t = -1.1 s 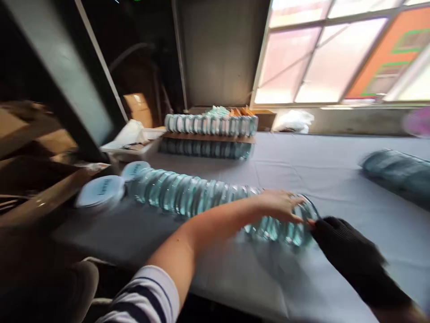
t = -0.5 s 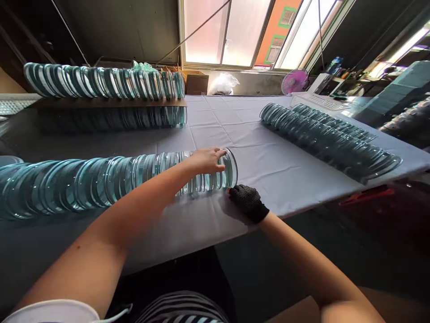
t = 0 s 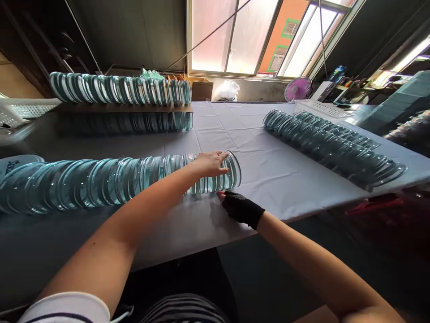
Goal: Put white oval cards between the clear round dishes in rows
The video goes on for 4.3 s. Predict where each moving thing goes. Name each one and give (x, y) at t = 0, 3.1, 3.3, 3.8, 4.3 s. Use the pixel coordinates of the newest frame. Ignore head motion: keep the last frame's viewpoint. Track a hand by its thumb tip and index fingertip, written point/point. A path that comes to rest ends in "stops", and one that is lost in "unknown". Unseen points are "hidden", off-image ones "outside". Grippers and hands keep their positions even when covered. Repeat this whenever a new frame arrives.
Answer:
bunch of white oval cards: hidden (156, 193) (159, 193) (171, 166) (231, 138)
white oval card: hidden hidden hidden (259, 176) (243, 186)
left hand: (228, 170)/(229, 154) (147, 197)/(155, 190) (151, 196)/(159, 189) (172, 168)/(174, 159) (232, 135)/(232, 135)
right hand: (218, 197)/(216, 194) (175, 205)/(187, 181) (180, 204)/(190, 182) (261, 186)/(263, 189) (247, 186)/(250, 187)

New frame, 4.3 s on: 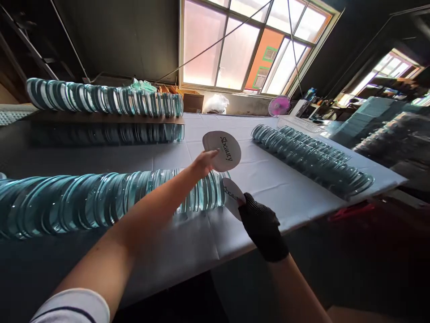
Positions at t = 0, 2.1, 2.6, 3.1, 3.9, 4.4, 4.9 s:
bunch of white oval cards: (222, 151) (123, 131) outside outside (163, 184) (181, 161) (209, 153)
white oval card: hidden hidden hidden hidden hidden (250, 198) (220, 205)
left hand: (223, 149)/(223, 148) (122, 129)/(126, 130) outside outside (159, 187)/(163, 177) (180, 165)/(182, 160) (204, 153)/(204, 150)
right hand: (239, 200)/(241, 200) (238, 173)/(239, 166) (230, 174)/(227, 171) (234, 173)/(235, 166) (177, 206)/(192, 179) (258, 209)/(261, 211) (229, 208)/(228, 204)

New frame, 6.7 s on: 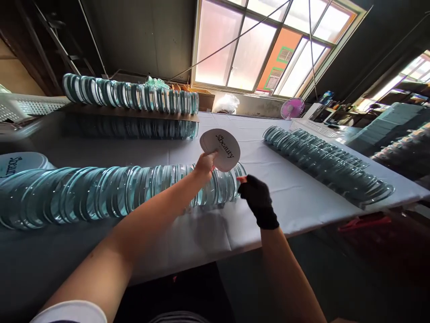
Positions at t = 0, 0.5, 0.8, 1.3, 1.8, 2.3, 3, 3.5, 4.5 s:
bunch of white oval cards: (220, 149) (216, 158) (226, 161) (214, 164) (205, 145) (201, 144) (201, 145) (192, 156) (178, 148)
white oval card: hidden hidden hidden (224, 166) (217, 203) (209, 186) hidden hidden hidden
white oval card: hidden hidden hidden hidden hidden hidden hidden (211, 156) (192, 189)
left hand: (218, 150)/(217, 147) (218, 161)/(218, 160) (222, 161)/(224, 161) (216, 168)/(218, 166) (206, 146)/(204, 141) (203, 146)/(200, 140) (203, 146)/(201, 145) (193, 156)/(196, 154) (178, 144)/(178, 143)
right hand: (239, 174)/(235, 177) (237, 175)/(235, 162) (259, 184)/(272, 169) (235, 179)/(233, 178) (223, 221)/(223, 207) (214, 197)/(214, 200) (218, 180)/(218, 177) (222, 173)/(222, 166) (192, 197)/(198, 193)

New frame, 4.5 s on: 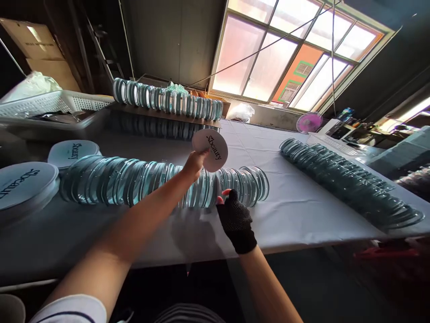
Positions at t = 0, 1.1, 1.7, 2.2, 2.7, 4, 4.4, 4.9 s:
bunch of white oval cards: (210, 150) (223, 150) (213, 160) (202, 150) (201, 152) (207, 153) (197, 152) (188, 146)
white oval card: hidden hidden (239, 166) (221, 197) (216, 191) hidden hidden hidden
white oval card: hidden hidden hidden hidden hidden hidden (219, 154) (204, 203)
left hand: (212, 147)/(209, 146) (225, 151)/(221, 149) (217, 159)/(215, 158) (203, 150)/(199, 145) (203, 150)/(199, 146) (209, 153)/(205, 152) (201, 152)/(200, 150) (188, 145)/(184, 139)
right hand: (219, 196)/(223, 193) (256, 172)/(256, 165) (246, 179)/(242, 174) (224, 207)/(225, 200) (221, 196)/(219, 198) (230, 161)/(238, 146) (232, 167)/(229, 159) (210, 211)/(209, 197)

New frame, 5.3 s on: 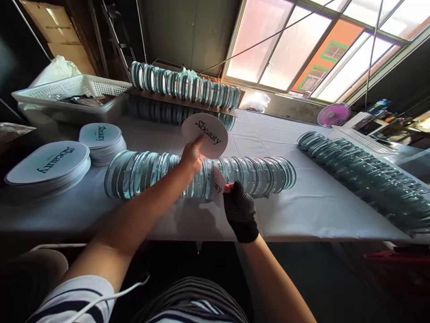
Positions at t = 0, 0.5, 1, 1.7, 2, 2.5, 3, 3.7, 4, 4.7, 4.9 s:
bunch of white oval cards: (205, 135) (204, 137) (209, 139) (193, 132) (189, 133) (188, 132) (193, 133) (172, 129) (170, 128) (166, 130) (167, 131)
white oval card: hidden hidden hidden (211, 204) (199, 182) hidden hidden hidden hidden hidden hidden
white oval card: hidden hidden hidden hidden hidden hidden hidden (197, 201) (179, 179) (177, 181) hidden
left hand: (206, 134)/(202, 128) (205, 135)/(201, 129) (211, 138)/(207, 135) (192, 130)/(190, 125) (189, 130)/(186, 126) (187, 131)/(183, 125) (195, 132)/(190, 126) (171, 128)/(168, 121) (170, 128)/(168, 123) (164, 128)/(162, 123) (164, 129)/(160, 124)
right hand: (226, 186)/(226, 188) (212, 193)/(209, 185) (232, 151)/(240, 131) (223, 213)/(220, 193) (200, 187)/(204, 181) (200, 188)/(198, 189) (219, 147)/(225, 135) (207, 212)/(210, 189) (179, 190)/(182, 176) (182, 188)/(181, 190) (175, 187)/(170, 183)

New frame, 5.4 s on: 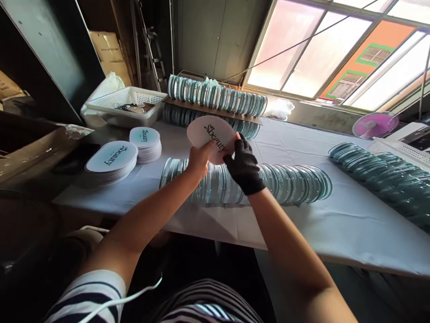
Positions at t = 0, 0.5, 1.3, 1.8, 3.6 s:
bunch of white oval cards: (209, 137) (184, 130) (207, 141) (204, 141) hidden
white oval card: (216, 141) (234, 183) (221, 187) hidden hidden
row of clear round dishes: (245, 184) (245, 184) (255, 184) (259, 183) (262, 183)
left hand: (216, 140)/(211, 136) (183, 128)/(180, 122) (200, 139)/(201, 137) (197, 140)/(198, 134) (198, 167)/(203, 160)
right hand: (229, 153)/(235, 134) (247, 186)/(246, 167) (228, 186)/(228, 188) (221, 192)/(221, 196) (212, 194)/(212, 192)

